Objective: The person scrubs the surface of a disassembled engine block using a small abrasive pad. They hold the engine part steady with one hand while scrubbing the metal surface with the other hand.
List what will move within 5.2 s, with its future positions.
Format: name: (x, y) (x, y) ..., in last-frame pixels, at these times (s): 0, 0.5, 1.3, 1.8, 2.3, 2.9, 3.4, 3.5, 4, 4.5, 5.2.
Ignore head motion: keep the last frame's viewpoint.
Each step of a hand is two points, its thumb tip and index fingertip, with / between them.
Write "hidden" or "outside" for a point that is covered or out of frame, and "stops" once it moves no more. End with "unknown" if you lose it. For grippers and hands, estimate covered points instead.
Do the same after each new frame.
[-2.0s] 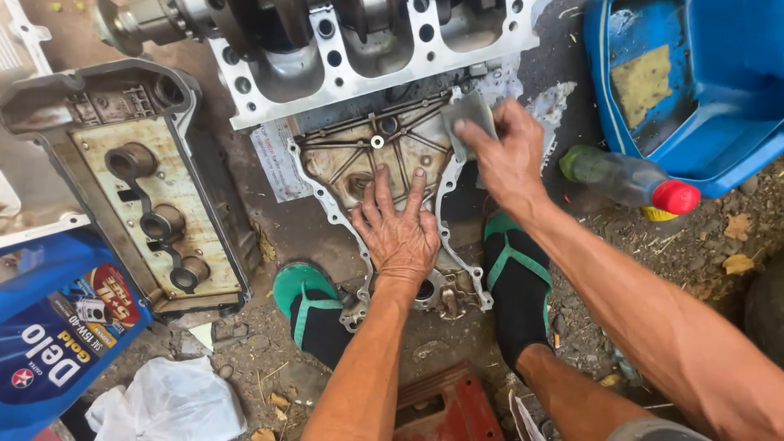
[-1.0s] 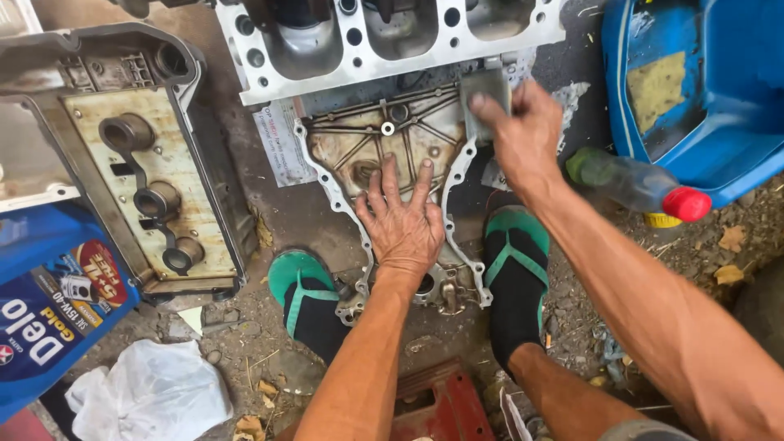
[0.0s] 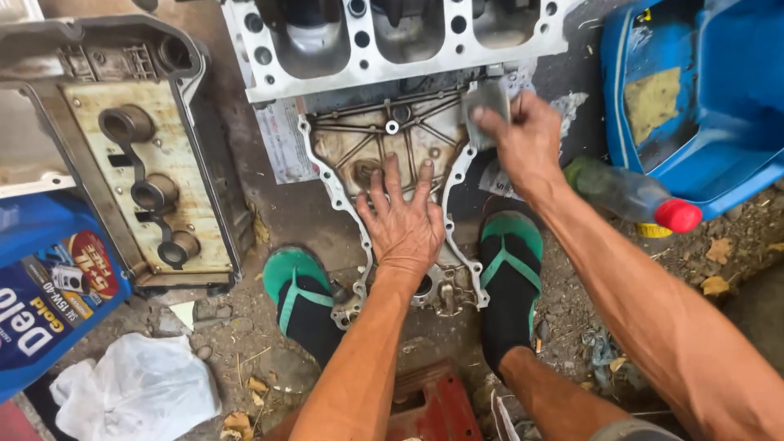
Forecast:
aluminum engine timing cover: (397, 184) (393, 183) (397, 194) (412, 189) (414, 187) (412, 181) (409, 182) stops
folded gray sandpaper: (485, 110) (474, 84) (478, 124) (465, 146) (482, 124) (463, 224) (451, 194) (459, 222) (459, 188) (514, 193) (523, 195)
left hand: (430, 208)/(425, 165) (428, 207)/(428, 168) (399, 224)/(364, 217) (414, 207)/(359, 201) (412, 206)/(359, 200) (412, 202)/(360, 194) (410, 202)/(362, 192) (412, 200)/(362, 191) (411, 204)/(362, 194) (412, 207)/(363, 198) (412, 203)/(357, 196)
right hand: (476, 112)/(502, 125) (460, 93)/(494, 107) (472, 125)/(493, 125) (476, 153)/(496, 159) (476, 140)/(502, 148) (462, 220)/(490, 228) (449, 202)/(484, 214) (449, 222)/(480, 236) (458, 187)/(475, 204) (505, 188)/(524, 185) (503, 197)/(500, 196)

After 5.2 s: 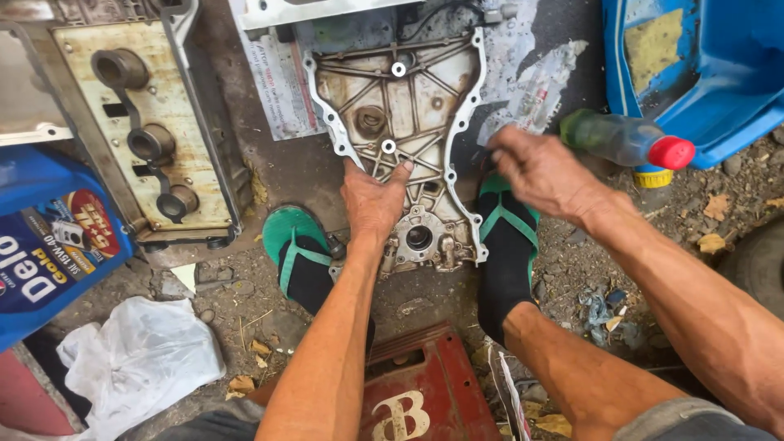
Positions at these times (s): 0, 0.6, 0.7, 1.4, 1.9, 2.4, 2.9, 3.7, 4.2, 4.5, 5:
left hand: (409, 164)/(355, 161) (402, 164)/(350, 160) (402, 164)/(350, 160) (403, 164)/(347, 160) (401, 160)/(345, 157) (401, 161)/(346, 157) (400, 160)/(349, 155) (398, 159)/(338, 156) stops
right hand: (499, 156)/(496, 157) (457, 163)/(470, 169) (458, 159)/(468, 172) (462, 177)/(476, 191) (459, 178)/(474, 191) (458, 178)/(478, 189) (460, 174)/(479, 190) (461, 196)/(483, 201) (466, 198)/(487, 201) (466, 197)/(488, 203) (460, 189)/(479, 197)

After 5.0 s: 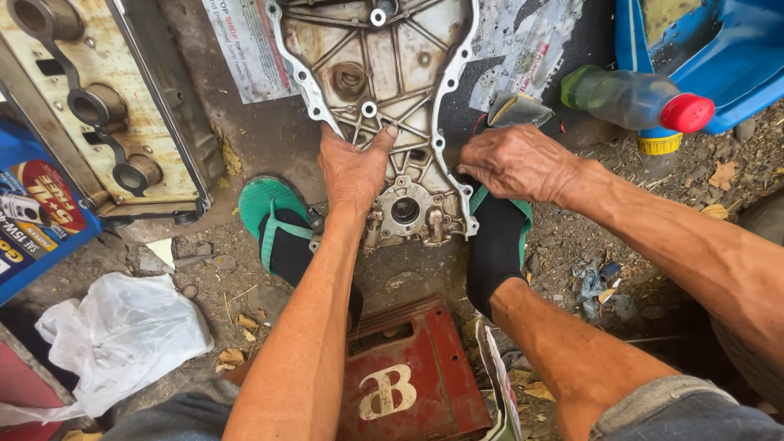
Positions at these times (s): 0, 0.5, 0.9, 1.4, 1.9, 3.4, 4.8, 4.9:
aluminum engine timing cover: (387, 109) (385, 108) (380, 90) (420, 121) (427, 77) (378, 97) (382, 87) (380, 86)
small metal scraper blade: hidden (461, 152) (449, 165) (457, 195) (437, 176) (454, 131) (446, 164) (443, 164)
left hand: (393, 129)/(330, 126) (392, 129)/(350, 129) (395, 121)/(336, 106) (410, 143)/(369, 112) (408, 122)/(358, 64) (382, 121)/(341, 121) (394, 124)/(325, 99) (394, 124)/(323, 99)
right hand: (461, 164)/(481, 173) (470, 155)/(478, 159) (460, 165)/(474, 182) (455, 197)/(461, 200) (445, 181)/(454, 186) (464, 135)/(466, 142) (461, 161)/(474, 165) (463, 162)/(472, 164)

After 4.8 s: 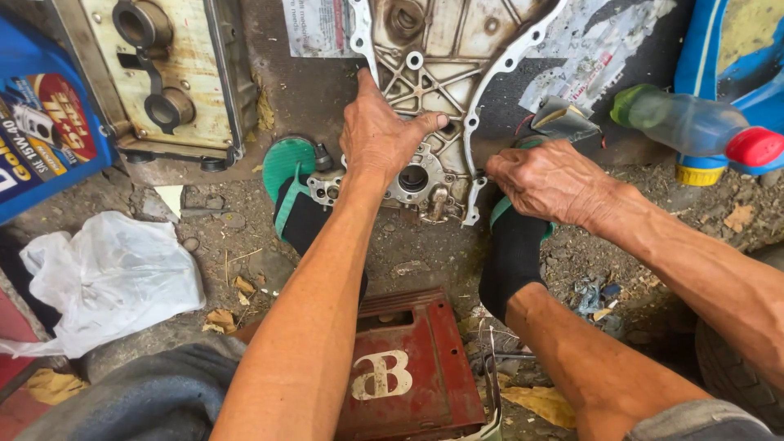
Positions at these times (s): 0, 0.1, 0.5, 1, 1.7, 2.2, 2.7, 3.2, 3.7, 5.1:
small metal scraper blade: (483, 170) (480, 170) (485, 168) (486, 168) (484, 169) (483, 170) (485, 168) (493, 173) (491, 202) (481, 197)
right hand: (499, 170)/(512, 177) (501, 172)/(510, 175) (505, 170)/(519, 179) (505, 170)/(516, 174) (500, 165)/(509, 171) (501, 166)/(511, 173) (504, 166)/(513, 170) (512, 171)/(521, 186) (496, 213)/(490, 199) (489, 206)/(488, 197)

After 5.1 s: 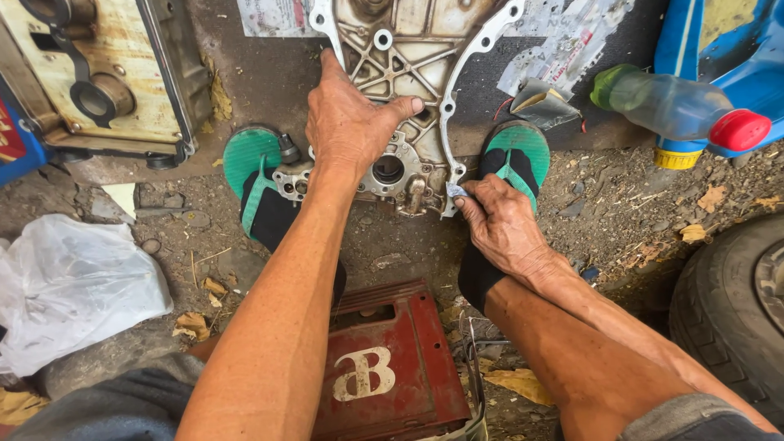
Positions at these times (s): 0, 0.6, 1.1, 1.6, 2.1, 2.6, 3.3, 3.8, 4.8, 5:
small metal scraper blade: (456, 191) (456, 192) (462, 184) (460, 191) (463, 185) (469, 181) (456, 206) (464, 190) stops
left hand: (415, 105)/(331, 61) (414, 104)/(334, 62) (413, 106)/(354, 70) (414, 105)/(353, 68) (413, 104)/(341, 62) (413, 105)/(356, 68) (411, 104)/(357, 69) (412, 102)/(356, 66) (414, 99)/(351, 59) (415, 100)/(353, 61)
right hand: (463, 201)/(463, 191) (464, 202)/(463, 191) (468, 197)/(468, 185) (472, 192)/(479, 197) (476, 192)/(482, 200) (476, 191)/(477, 192) (471, 205)/(481, 209) (470, 201)/(470, 204) (466, 189)/(474, 203) (464, 190)/(471, 205)

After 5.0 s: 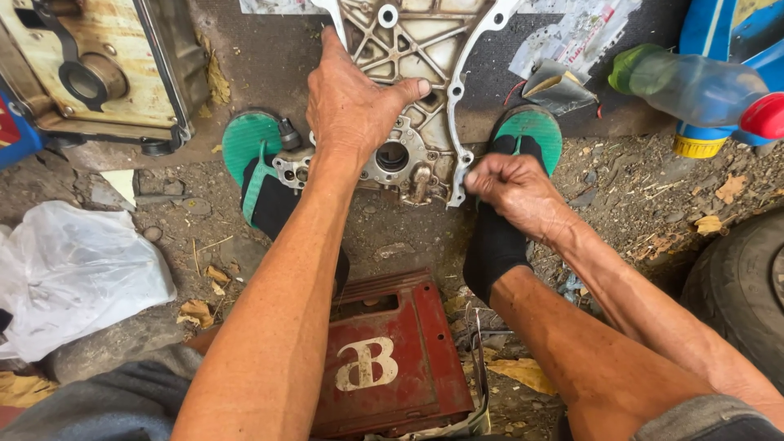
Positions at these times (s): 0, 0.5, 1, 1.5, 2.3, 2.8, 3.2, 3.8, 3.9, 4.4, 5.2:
small metal scraper blade: (464, 179) (463, 181) (464, 182) (467, 168) (462, 175) (464, 142) (464, 143) (464, 143) (464, 143) (464, 135) (477, 147)
right hand: (469, 183)/(476, 198) (468, 180)/(475, 193) (470, 179)/(476, 190) (473, 175)/(482, 192) (470, 177)/(466, 188) (479, 143)/(465, 141) (482, 134)/(491, 141) (486, 132)/(485, 142) (486, 133)/(482, 139) (484, 135)/(493, 139) (493, 149)/(496, 155)

